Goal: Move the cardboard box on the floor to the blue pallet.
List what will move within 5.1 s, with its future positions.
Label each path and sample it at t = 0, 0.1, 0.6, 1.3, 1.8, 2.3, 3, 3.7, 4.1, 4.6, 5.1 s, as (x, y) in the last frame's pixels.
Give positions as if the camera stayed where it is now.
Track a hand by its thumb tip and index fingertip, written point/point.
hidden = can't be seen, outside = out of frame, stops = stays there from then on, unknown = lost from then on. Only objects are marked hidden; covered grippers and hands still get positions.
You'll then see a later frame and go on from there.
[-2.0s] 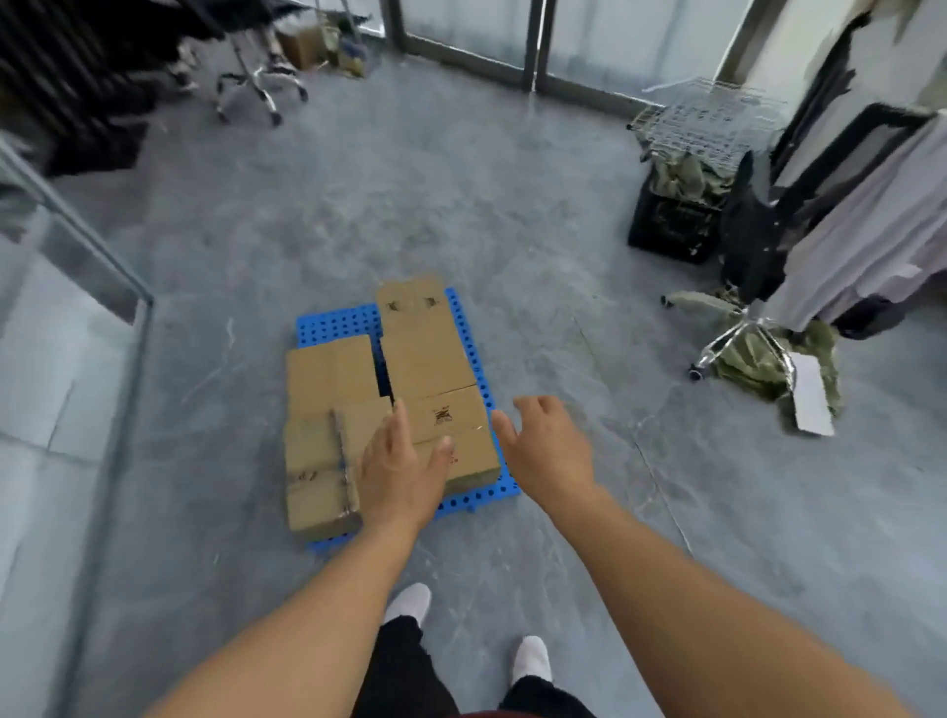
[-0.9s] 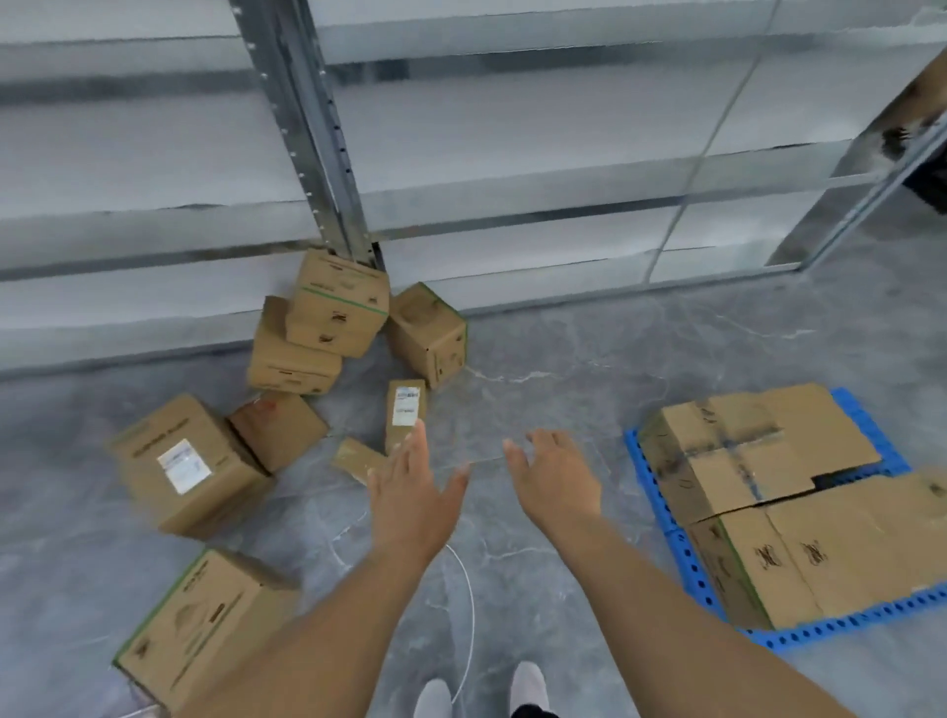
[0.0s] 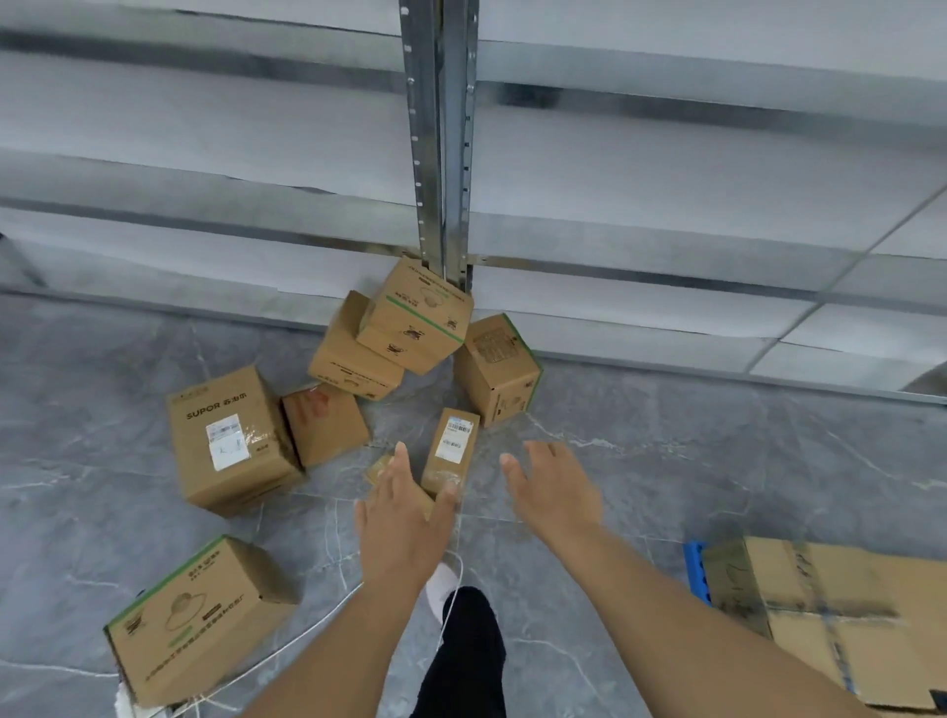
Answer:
cardboard box with green stripe: (416, 315) (416, 315) (416, 315) (425, 308) (423, 323) (435, 385) (412, 416) (432, 406) (521, 423) (779, 558) outside
left hand: (446, 477)/(392, 436) (435, 429)/(385, 394) (417, 314)/(381, 295) (406, 284)/(379, 274) (401, 289)/(386, 289) (398, 326)/(382, 342) (407, 419)/(370, 439) (405, 414)/(399, 402) (493, 439)/(486, 416) (742, 575)/(729, 529) outside/(923, 624)
right hand: (507, 452)/(525, 444) (498, 410)/(517, 405) (465, 300)/(477, 307) (462, 309)/(468, 320) (456, 307)/(454, 318) (465, 321)/(481, 328) (440, 376)/(453, 379) (490, 396)/(486, 392) (612, 435)/(617, 425) outside outside

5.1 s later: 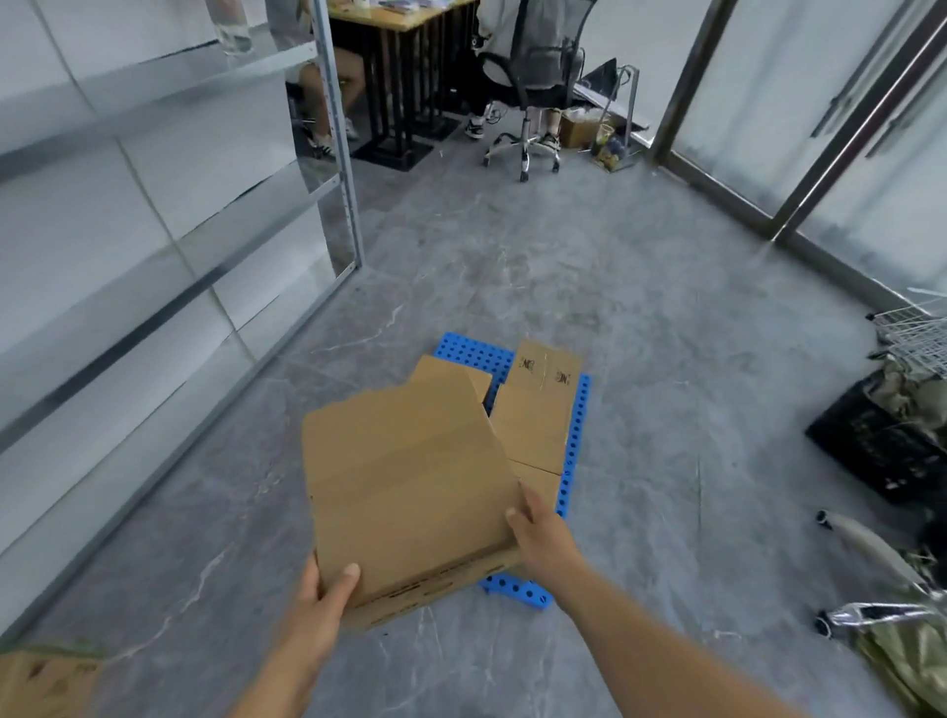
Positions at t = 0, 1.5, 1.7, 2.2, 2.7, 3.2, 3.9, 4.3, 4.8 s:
cardboard box with green stripe: (414, 496) (612, 239) (591, 228) (523, 248) (491, 315) (490, 333) stops
left hand: (351, 559)/(329, 529) (601, 278)/(573, 273) (583, 268)/(552, 268) (522, 288)/(505, 284) (489, 343)/(479, 342) (484, 362)/(467, 366) (487, 369)/(467, 366) (492, 371)/(468, 368) (488, 362)/(466, 362)
right hand: (511, 503)/(515, 475) (664, 241)/(657, 235) (638, 230)/(628, 225) (553, 244)/(543, 239) (510, 301)/(500, 297) (506, 321)/(496, 318) (506, 328)/(496, 322) (507, 328)/(498, 321) (502, 327)/(495, 314)

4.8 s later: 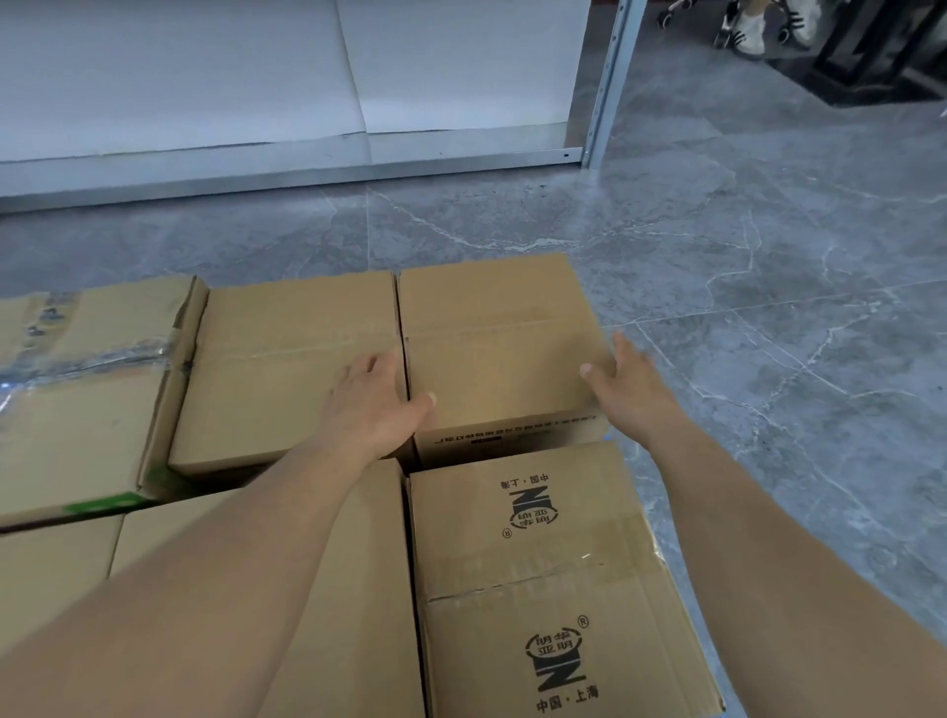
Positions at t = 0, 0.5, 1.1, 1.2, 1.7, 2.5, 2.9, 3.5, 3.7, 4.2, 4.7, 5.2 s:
left hand: (428, 388)/(395, 341) (254, 367)/(177, 296) unknown
right hand: (584, 362)/(615, 328) (445, 311)/(465, 285) unknown

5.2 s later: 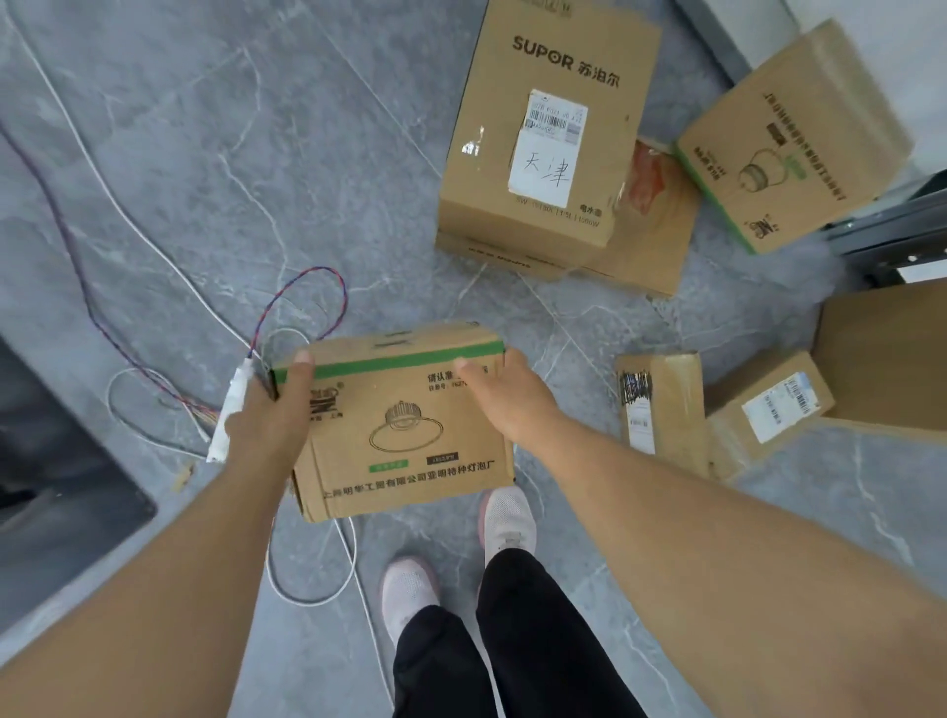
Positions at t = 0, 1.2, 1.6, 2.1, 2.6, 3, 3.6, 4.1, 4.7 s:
cardboard box with green stripe and logos: (400, 425) outside hidden hidden hidden hidden outside outside outside

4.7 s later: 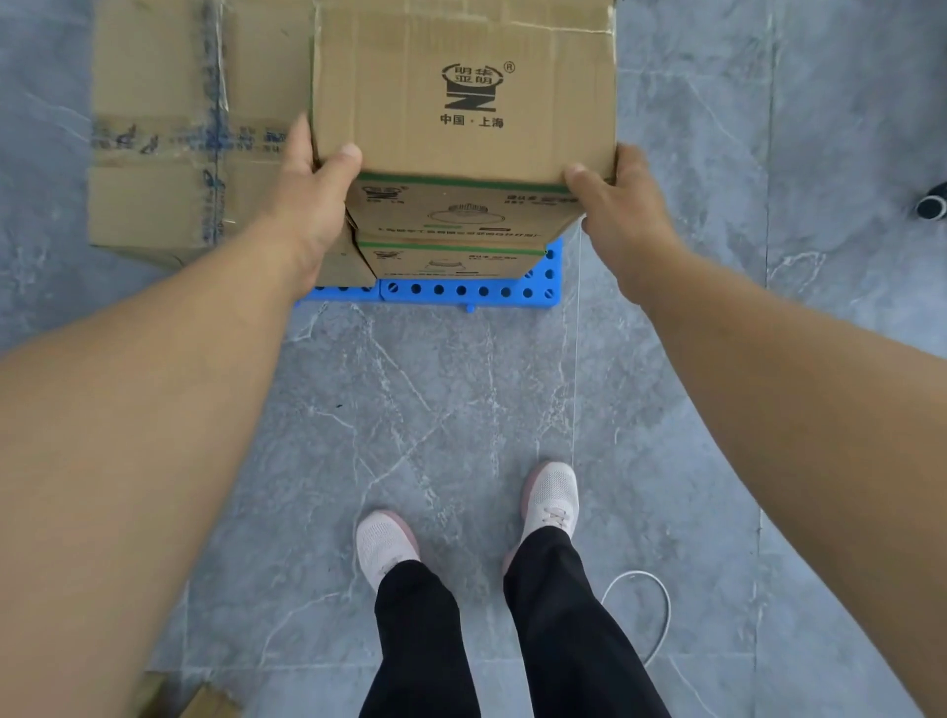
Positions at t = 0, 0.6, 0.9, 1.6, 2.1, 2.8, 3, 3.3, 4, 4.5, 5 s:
cardboard box with green stripe and logos: (465, 111) (457, 122) (454, 125) (473, 87) stops
left hand: (352, 154)/(321, 119) (347, 163)/(314, 130) (350, 173)/(311, 139) (176, 170)/(40, 107) unknown
right hand: (575, 163)/(584, 156) (572, 176)/(579, 167) (571, 182)/(581, 172) (470, 172)/(513, 102) unknown

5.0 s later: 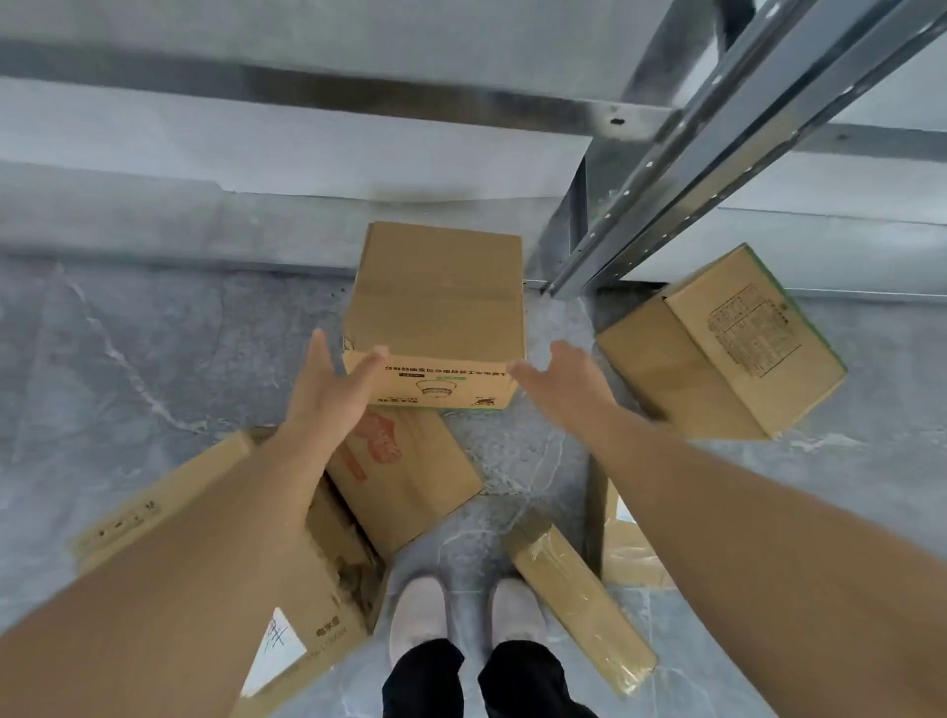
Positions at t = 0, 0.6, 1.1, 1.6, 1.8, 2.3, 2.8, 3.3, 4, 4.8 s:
cardboard box with green stripe: (435, 314) (450, 324) (591, 415) outside outside outside outside outside outside outside
left hand: (379, 342)/(311, 321) (377, 344)/(375, 336) (507, 469)/(502, 420) unknown
right hand: (511, 359)/(545, 353) (521, 347)/(533, 348) (815, 522)/(790, 496) unknown

